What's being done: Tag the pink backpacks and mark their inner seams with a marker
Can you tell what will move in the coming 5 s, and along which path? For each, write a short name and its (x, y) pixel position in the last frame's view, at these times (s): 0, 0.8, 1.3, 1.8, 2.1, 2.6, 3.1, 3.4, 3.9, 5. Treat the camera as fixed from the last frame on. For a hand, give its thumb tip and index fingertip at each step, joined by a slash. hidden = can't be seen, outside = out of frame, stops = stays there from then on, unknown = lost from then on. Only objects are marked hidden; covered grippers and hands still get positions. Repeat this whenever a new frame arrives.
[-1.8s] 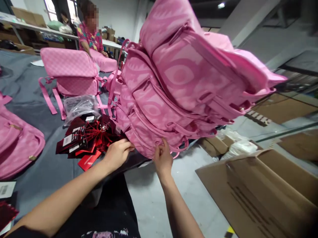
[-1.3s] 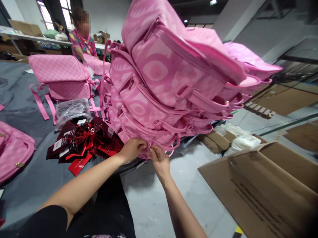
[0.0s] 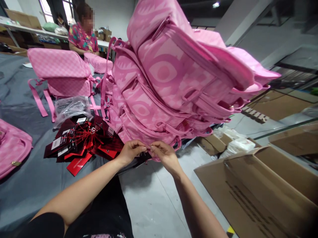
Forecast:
dark hang tag with barcode label: (143, 156) (146, 158) (149, 161) (152, 164) (150, 163) (140, 166) (130, 168) (128, 166) hidden hidden
left hand: (147, 146)/(147, 147) (147, 151)/(149, 153) (140, 152)/(143, 153) (142, 152)/(142, 154) (143, 152)/(144, 154) (147, 154)/(148, 153) (145, 154)/(146, 152) (144, 154)/(145, 152) (144, 154)/(145, 152) (144, 155)/(146, 155)
right hand: (151, 146)/(150, 147) (151, 151)/(150, 155) (148, 154)/(148, 158) (149, 153)/(148, 155) (149, 151)/(148, 150) (147, 149)/(149, 149) (144, 149)/(147, 148) (143, 149)/(147, 148) (144, 149)/(147, 148) (145, 149)/(147, 150)

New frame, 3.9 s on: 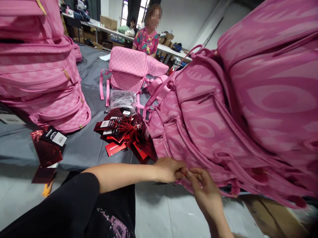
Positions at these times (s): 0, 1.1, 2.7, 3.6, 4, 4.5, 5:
dark hang tag with barcode label: hidden hidden (122, 157) (187, 162) (208, 178) (216, 169) (209, 170)
left hand: (184, 175)/(185, 173) (185, 176)/(185, 178) (130, 143)/(129, 145) (211, 154)/(209, 156) (217, 161)/(211, 149) (241, 164)/(244, 166) (228, 159)/(226, 162)
right hand: (188, 171)/(189, 171) (191, 172)/(191, 174) (152, 132)/(151, 133) (249, 169)/(238, 167) (279, 174)/(266, 173) (269, 171)/(241, 165) (243, 166)/(236, 167)

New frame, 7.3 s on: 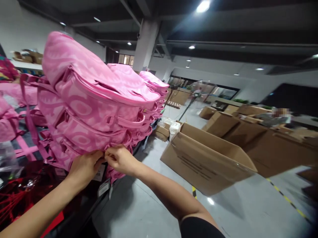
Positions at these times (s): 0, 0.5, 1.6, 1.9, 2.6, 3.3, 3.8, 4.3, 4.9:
dark hang tag with barcode label: (100, 172) (105, 176) (103, 174) (98, 181) (104, 169) (104, 170) (105, 170) (106, 170) (101, 172)
left hand: (102, 157)/(103, 158) (105, 160)/(104, 159) (106, 158)/(108, 157) (106, 157)/(106, 156) (108, 154)/(110, 154) (106, 155)/(108, 156) (106, 156)/(110, 155) (105, 157)/(109, 156) (101, 156)/(107, 153)
right hand: (108, 158)/(108, 162) (110, 159)/(107, 162) (105, 155)/(107, 153) (105, 154)/(108, 153) (107, 158)/(112, 159) (108, 156)/(113, 157) (109, 158)/(114, 155) (109, 158)/(114, 156) (105, 157)/(111, 156)

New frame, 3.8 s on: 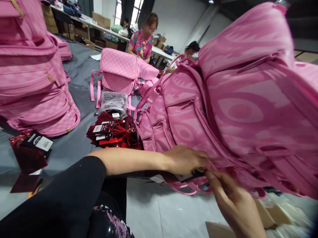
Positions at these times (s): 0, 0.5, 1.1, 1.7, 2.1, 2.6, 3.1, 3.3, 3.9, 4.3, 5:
dark hang tag with barcode label: (185, 176) (186, 176) (180, 174) (177, 182) stops
dark hang tag with barcode label: hidden hidden hidden hidden hidden hidden (173, 152) (187, 163) (256, 213) (258, 209) (255, 191)
left hand: (201, 168)/(203, 170) (199, 168)/(201, 170) (195, 163)/(201, 166) (121, 127)/(121, 128) (120, 132)/(119, 135) (136, 132)/(135, 132) (194, 127)/(194, 126) (194, 127)/(196, 128) (270, 183)/(272, 162) (253, 162)/(241, 149) (288, 180)/(279, 175)
right hand: (206, 175)/(209, 176) (206, 174)/(206, 175) (204, 170)/(205, 173) (208, 179)/(222, 163) (130, 147)/(128, 138) (180, 152)/(188, 136) (262, 155)/(269, 137) (268, 157)/(283, 145) outside unknown

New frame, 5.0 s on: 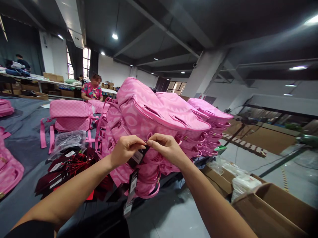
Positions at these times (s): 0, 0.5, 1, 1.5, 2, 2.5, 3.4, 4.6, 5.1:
right hand: (148, 142)/(148, 146) (147, 144)/(146, 150) (145, 148)/(145, 147) (142, 148)/(145, 147) (143, 146)/(145, 148) (144, 144)/(146, 149) (149, 146)/(150, 149) (148, 142)/(149, 142) (150, 142)/(151, 142)

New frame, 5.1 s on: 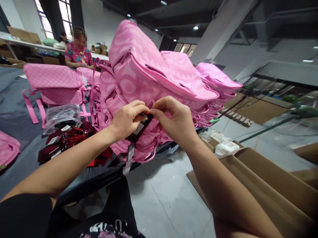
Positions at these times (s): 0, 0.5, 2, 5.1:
left hand: (146, 116)/(150, 114) (151, 111)/(151, 113) (151, 114)/(150, 117) unknown

